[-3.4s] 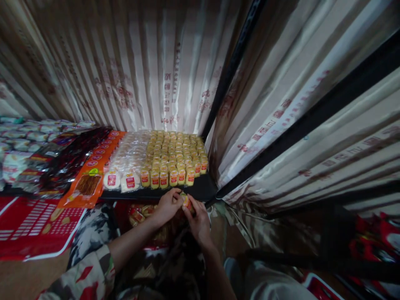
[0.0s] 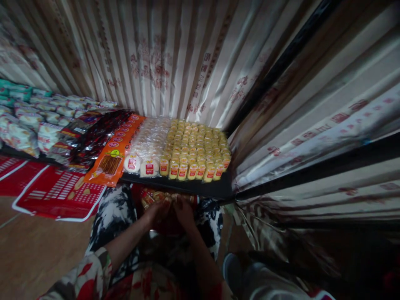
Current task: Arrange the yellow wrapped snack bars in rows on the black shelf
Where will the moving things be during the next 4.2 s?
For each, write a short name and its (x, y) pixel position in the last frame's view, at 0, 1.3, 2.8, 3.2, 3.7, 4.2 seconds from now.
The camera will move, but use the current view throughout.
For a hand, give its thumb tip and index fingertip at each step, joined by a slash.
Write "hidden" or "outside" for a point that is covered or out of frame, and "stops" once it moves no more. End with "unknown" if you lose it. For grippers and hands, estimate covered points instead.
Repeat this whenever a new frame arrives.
yellow wrapped snack bar: (173, 198) (218, 179) (227, 168) stops
right hand: (175, 203)/(175, 195) (220, 191)/(226, 184) (227, 174)/(227, 173) (225, 176)/(225, 172) stops

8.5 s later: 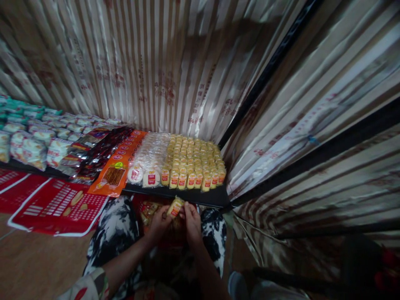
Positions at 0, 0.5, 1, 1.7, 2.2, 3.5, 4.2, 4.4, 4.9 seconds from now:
yellow wrapped snack bar: (176, 208) (194, 205) (213, 191) (226, 183) (224, 180) stops
yellow wrapped snack bar: hidden hidden hidden hidden hidden hidden hidden (163, 209) (188, 209)
left hand: (171, 215)/(172, 208) (193, 208)/(192, 204) (213, 193)/(213, 185) (227, 185)/(229, 181) (225, 188)/(231, 182) unknown
right hand: (185, 203)/(182, 206) (198, 207)/(199, 202) (214, 207)/(216, 196) (221, 199)/(228, 188) (217, 193)/(223, 183) (166, 214)/(162, 210) (166, 215)/(164, 211) (170, 212)/(169, 208) (193, 217)/(193, 209)

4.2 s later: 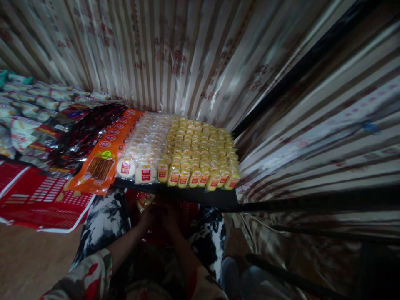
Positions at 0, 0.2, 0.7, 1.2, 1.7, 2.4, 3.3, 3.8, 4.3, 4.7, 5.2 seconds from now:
yellow wrapped snack bar: hidden (161, 203) (189, 213) (227, 197) (226, 186) (226, 183) (224, 185) stops
yellow wrapped snack bar: hidden hidden hidden hidden hidden hidden hidden hidden (164, 205) (169, 213) (177, 217)
right hand: (163, 209)/(161, 204) (168, 208)/(167, 203) (194, 225)/(195, 215) (225, 208)/(232, 199) (227, 194)/(230, 188) (226, 194)/(228, 185) unknown

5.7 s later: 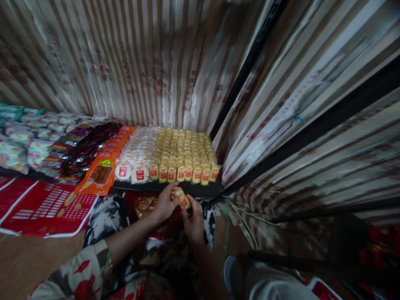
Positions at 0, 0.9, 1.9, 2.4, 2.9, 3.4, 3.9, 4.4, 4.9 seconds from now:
yellow wrapped snack bar: (181, 197) (190, 177) stops
yellow wrapped snack bar: hidden hidden hidden hidden (162, 205) (164, 203) (161, 204) (175, 205) (178, 195)
left hand: (177, 198)/(179, 185) (190, 177)/(197, 170) unknown
right hand: (184, 206)/(186, 196) (192, 190)/(192, 180) (167, 210)/(162, 205) unknown

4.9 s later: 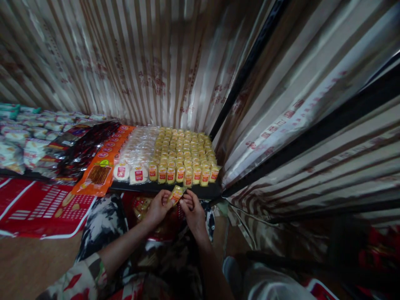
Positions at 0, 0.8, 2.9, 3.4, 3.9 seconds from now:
yellow wrapped snack bar: (176, 196) (180, 179) stops
left hand: (174, 200)/(172, 197) (179, 185)/(175, 183) unknown
right hand: (182, 200)/(186, 192) (189, 190)/(186, 182) (153, 202)/(150, 202) unknown

